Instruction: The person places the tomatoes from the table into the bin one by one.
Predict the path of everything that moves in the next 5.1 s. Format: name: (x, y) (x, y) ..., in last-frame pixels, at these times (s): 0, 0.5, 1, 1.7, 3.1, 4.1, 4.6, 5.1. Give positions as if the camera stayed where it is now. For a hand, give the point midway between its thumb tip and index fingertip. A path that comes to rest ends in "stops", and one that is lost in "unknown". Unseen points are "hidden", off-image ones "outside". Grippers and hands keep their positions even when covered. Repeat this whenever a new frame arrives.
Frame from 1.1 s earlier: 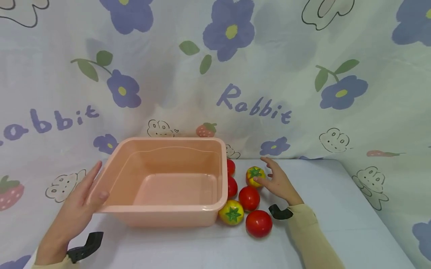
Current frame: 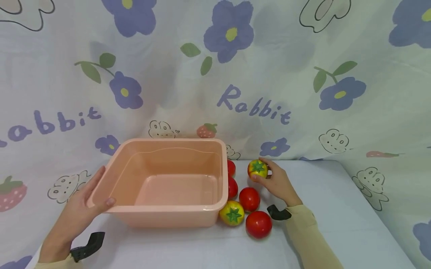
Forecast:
red tomato with yellow top and green stem: (258, 170) (259, 164) (254, 161) (240, 160) (208, 174) (174, 182) stops
right hand: (249, 169) (250, 162) (246, 159) (231, 158) (196, 175) (226, 172) (238, 174) (244, 179)

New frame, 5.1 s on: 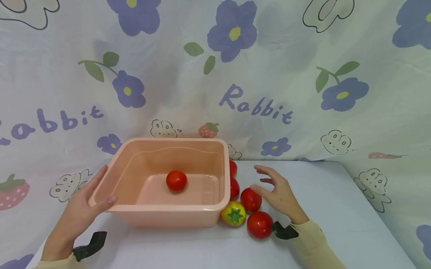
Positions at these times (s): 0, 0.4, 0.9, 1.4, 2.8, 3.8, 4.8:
red tomato: (251, 200) (251, 200) (251, 200) (251, 200) (255, 189) (252, 171) (235, 168)
right hand: (246, 178) (246, 184) (243, 191) (243, 199) (246, 187) (245, 170) (227, 166)

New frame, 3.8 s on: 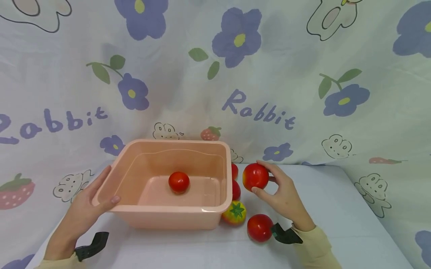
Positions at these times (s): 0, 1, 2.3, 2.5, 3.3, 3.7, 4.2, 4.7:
red tomato: (255, 177) (239, 173) (213, 180) (212, 181) (186, 199) stops
right hand: (247, 176) (230, 171) (204, 179) (202, 180) (223, 181) (238, 185) (247, 197) (251, 211)

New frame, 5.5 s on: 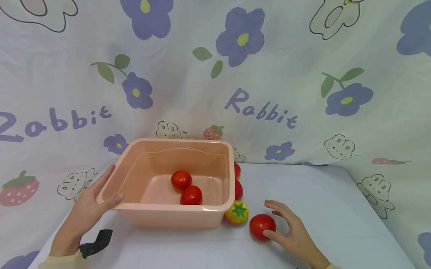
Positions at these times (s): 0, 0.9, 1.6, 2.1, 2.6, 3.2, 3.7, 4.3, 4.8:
red tomato: (263, 227) (262, 229) (266, 220) (266, 213) (261, 201) (258, 186) (253, 178) (240, 174) (227, 176)
right hand: (256, 218) (252, 227) (257, 220) (258, 212) (254, 200) (251, 185) (246, 177) (232, 173) (219, 175)

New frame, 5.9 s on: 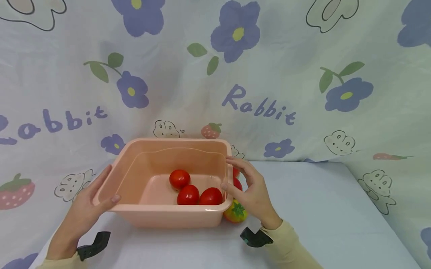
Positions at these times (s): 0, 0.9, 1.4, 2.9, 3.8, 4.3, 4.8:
red tomato: (236, 172) (236, 172) (236, 172) (236, 166) (239, 162) (242, 162) (243, 159)
right hand: (217, 173) (229, 154) (225, 152) (221, 165) (229, 158) (232, 157) (235, 154)

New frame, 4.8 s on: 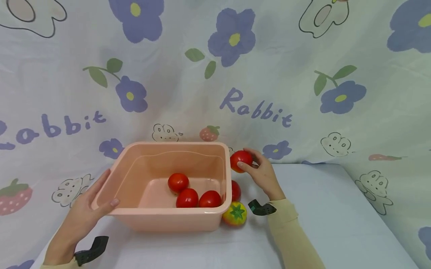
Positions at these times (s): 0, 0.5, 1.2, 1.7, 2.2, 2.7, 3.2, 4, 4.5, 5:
red tomato: (241, 161) (243, 157) (236, 157) (221, 168) (210, 178) (208, 184) (211, 204) stops
right hand: (233, 156) (237, 152) (231, 153) (214, 164) (201, 176) (197, 181) (217, 166) (230, 159) (230, 165) (228, 172)

